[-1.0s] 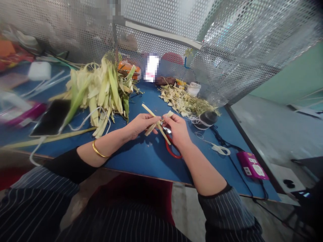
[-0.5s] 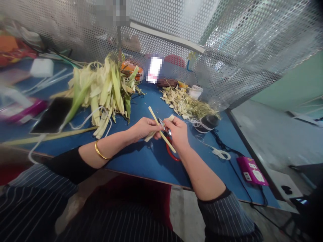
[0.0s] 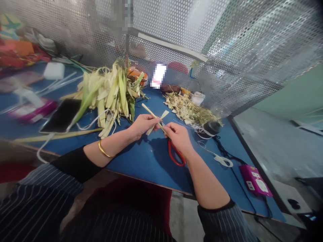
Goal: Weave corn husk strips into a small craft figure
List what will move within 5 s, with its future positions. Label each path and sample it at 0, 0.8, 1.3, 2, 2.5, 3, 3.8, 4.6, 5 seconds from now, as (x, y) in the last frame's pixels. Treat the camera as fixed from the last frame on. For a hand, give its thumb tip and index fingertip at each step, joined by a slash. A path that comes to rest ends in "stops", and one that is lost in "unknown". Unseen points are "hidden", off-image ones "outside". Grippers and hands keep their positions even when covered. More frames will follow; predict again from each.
woven corn husk strips: (159, 121) (163, 132) (159, 124) (160, 125) (161, 124) (161, 121) (164, 126) (160, 122) (165, 127)
scissors with red and yellow handles: (172, 146) (173, 145) (169, 147) (170, 140) (171, 139) (188, 149) (172, 148) stops
left hand: (162, 118)/(162, 122) (166, 132)/(162, 140) (160, 121)/(161, 127) (164, 121)/(162, 129) (162, 126)/(163, 128) (165, 124)/(164, 127) (166, 128)/(167, 125) (164, 127)/(165, 126) (165, 131)/(168, 133)
right hand: (165, 125)/(165, 132) (170, 125)/(169, 127) (167, 130)/(163, 127) (164, 130)/(163, 131) (164, 129)/(164, 130) (159, 133)/(155, 131) (166, 127)/(166, 129) (163, 129)/(160, 130) (166, 125)/(169, 128)

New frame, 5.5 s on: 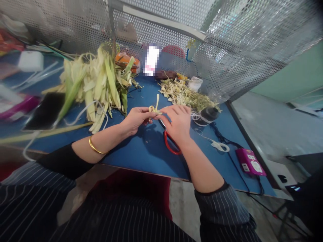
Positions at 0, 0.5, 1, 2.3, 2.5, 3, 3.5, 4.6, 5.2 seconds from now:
woven corn husk strips: (154, 111) (156, 111) (156, 112) (157, 113) (158, 114) (158, 117) (159, 117) (156, 113) (157, 115)
scissors with red and yellow handles: (167, 136) (168, 143) (167, 138) (167, 134) (167, 135) (167, 135) (168, 135) (167, 139) (166, 137)
right hand: (160, 115)/(161, 112) (158, 118)/(158, 121) (164, 111)/(166, 111) (161, 114)/(159, 116) (162, 114)/(160, 115) (161, 115)/(164, 110) (162, 112)/(159, 113) (158, 117)/(165, 110) (162, 115)/(160, 116)

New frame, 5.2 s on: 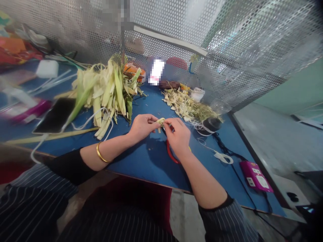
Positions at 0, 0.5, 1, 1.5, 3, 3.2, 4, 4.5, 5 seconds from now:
woven corn husk strips: (161, 123) (162, 125) (162, 126) (163, 128) (163, 129) (161, 127) (155, 117) stops
scissors with red and yellow handles: (169, 145) (169, 144) (169, 146) (172, 143) (172, 143) (170, 142) (179, 145) (169, 147) (169, 147)
left hand: (162, 124)/(160, 124) (162, 126)/(161, 127) (160, 128)/(160, 126) (159, 129)/(161, 129) (165, 133)/(165, 135) (165, 129)/(164, 132) (160, 115)/(160, 119) (163, 119)/(161, 120) (162, 119)/(160, 120)
right hand: (166, 124)/(164, 124) (165, 125)/(169, 120) (166, 126)/(168, 120) (164, 124)/(163, 126) (166, 121)/(167, 124) (169, 121)/(169, 123) (153, 131)/(153, 136) (162, 123)/(162, 128) (164, 124)/(164, 131)

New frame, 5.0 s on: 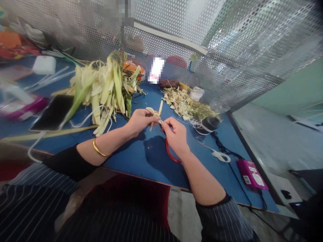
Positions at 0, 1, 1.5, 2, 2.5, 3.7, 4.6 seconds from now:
woven corn husk strips: (156, 116) (158, 127) (163, 135) (160, 117) (159, 116) (158, 117) (161, 127)
scissors with red and yellow handles: (168, 145) (170, 140) (169, 143) (171, 139) (170, 148) (183, 144) (171, 141)
left hand: (162, 118)/(159, 119) (165, 130)/(162, 133) (166, 132)/(165, 137) (162, 121)/(165, 118) (161, 120)/(163, 118) (162, 119)/(161, 117) (163, 128)/(163, 131)
right hand: (163, 123)/(163, 129) (166, 120)/(166, 118) (163, 123)/(163, 126) (173, 116)/(170, 118) (159, 125)/(160, 130) (159, 127)/(159, 135) (165, 120)/(164, 118)

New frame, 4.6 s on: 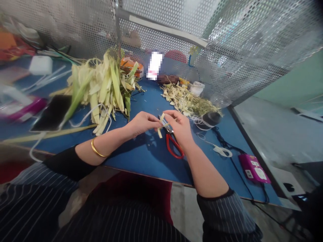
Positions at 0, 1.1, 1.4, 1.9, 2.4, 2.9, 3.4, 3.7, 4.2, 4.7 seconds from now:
woven corn husk strips: (160, 124) (158, 114) (160, 112) (159, 114) (158, 112) (158, 114) (159, 114) (160, 122) stops
scissors with red and yellow handles: (171, 137) (169, 136) (182, 139) (182, 139) (168, 136) (182, 140) (168, 138) (169, 138) (169, 139) (169, 144)
left hand: (163, 125)/(162, 128) (160, 111)/(162, 116) (160, 115)/(163, 111) (159, 115)/(161, 115) (157, 114)/(159, 115) (161, 115)/(158, 121) (159, 116)/(162, 114) (164, 119)/(162, 124) (167, 127)/(161, 131) (162, 129)/(159, 133)
right hand: (164, 116)/(163, 114) (172, 115)/(170, 116) (154, 122)/(154, 126) (154, 125)/(156, 131) (163, 116)/(163, 121) (159, 121)/(159, 128) (164, 116)/(163, 123) (166, 115)/(165, 119) (167, 115)/(167, 121) (158, 120)/(159, 123)

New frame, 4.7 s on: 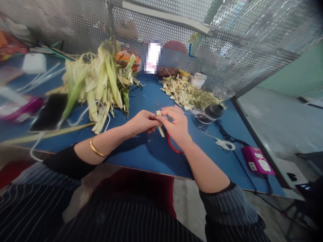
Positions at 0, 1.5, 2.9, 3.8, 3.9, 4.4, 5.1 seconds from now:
woven corn husk strips: (159, 118) (151, 104) (155, 110) (156, 115) (156, 115) (159, 118) (158, 119)
scissors with red and yellow handles: (170, 140) (178, 131) (168, 131) (172, 132) (172, 132) (171, 138) (172, 138)
left hand: (162, 124)/(159, 128) (153, 106)/(155, 106) (159, 106)/(159, 111) (159, 118)/(160, 116) (159, 120)/(160, 116) (161, 123)/(159, 124) (162, 116)/(162, 121)
right hand: (158, 116)/(159, 119) (151, 113)/(151, 121) (161, 104)/(160, 107) (157, 110)/(158, 109) (157, 110)/(158, 112) (160, 109)/(162, 114) (159, 110)/(161, 116)

